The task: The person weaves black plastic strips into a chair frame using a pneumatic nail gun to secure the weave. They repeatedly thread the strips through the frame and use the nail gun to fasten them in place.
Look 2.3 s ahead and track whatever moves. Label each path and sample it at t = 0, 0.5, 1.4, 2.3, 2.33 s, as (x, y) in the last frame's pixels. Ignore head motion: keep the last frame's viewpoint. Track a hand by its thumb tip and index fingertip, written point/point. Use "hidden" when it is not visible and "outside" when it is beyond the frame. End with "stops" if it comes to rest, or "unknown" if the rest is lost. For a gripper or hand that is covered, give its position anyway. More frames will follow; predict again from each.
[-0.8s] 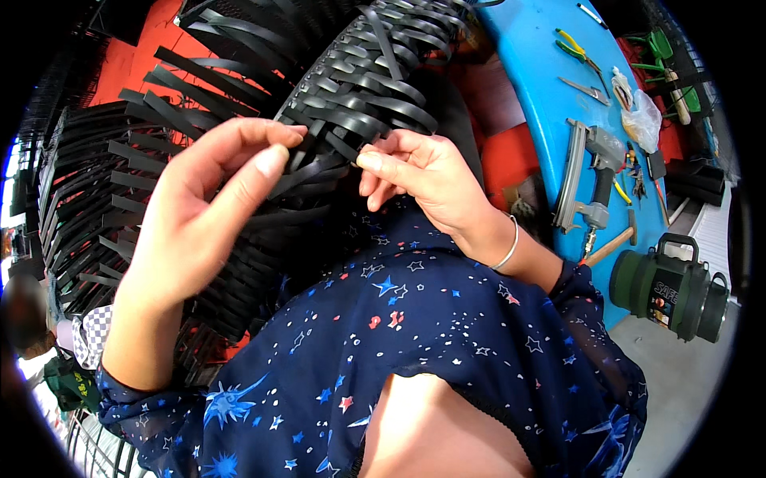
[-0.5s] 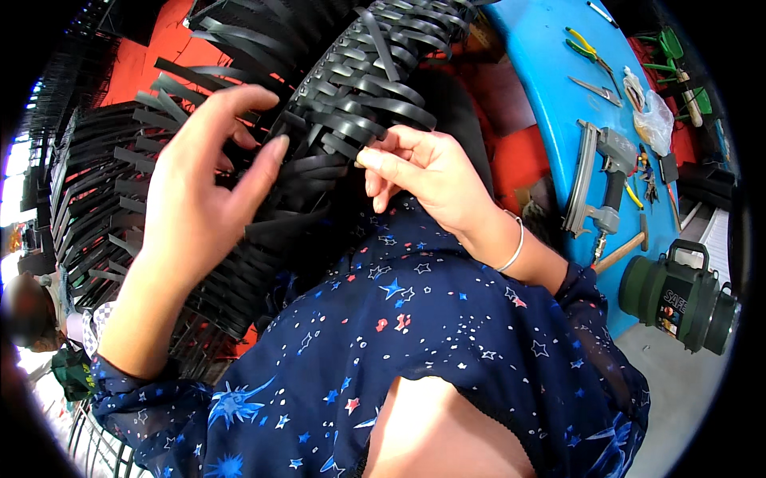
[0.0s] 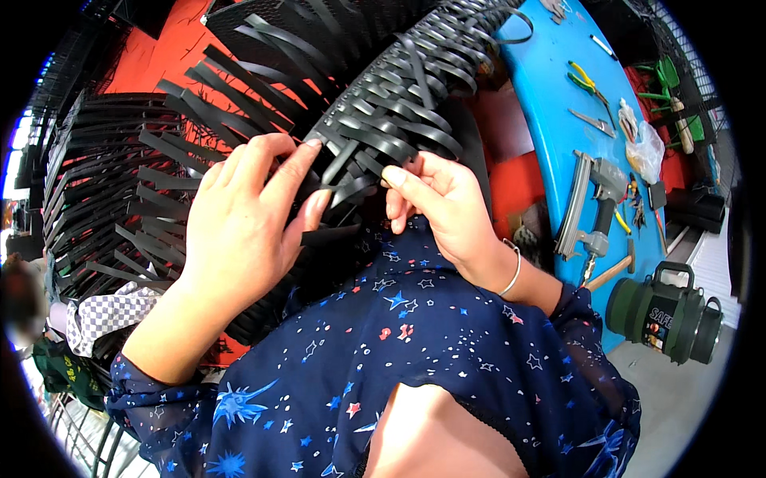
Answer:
black plastic strip: (339, 163) (340, 167) (312, 138) (303, 144) (300, 144)
left hand: (307, 197)/(310, 142) (307, 198)/(315, 148) (307, 172)/(318, 152) (280, 188)/(304, 163) (275, 192)/(301, 164)

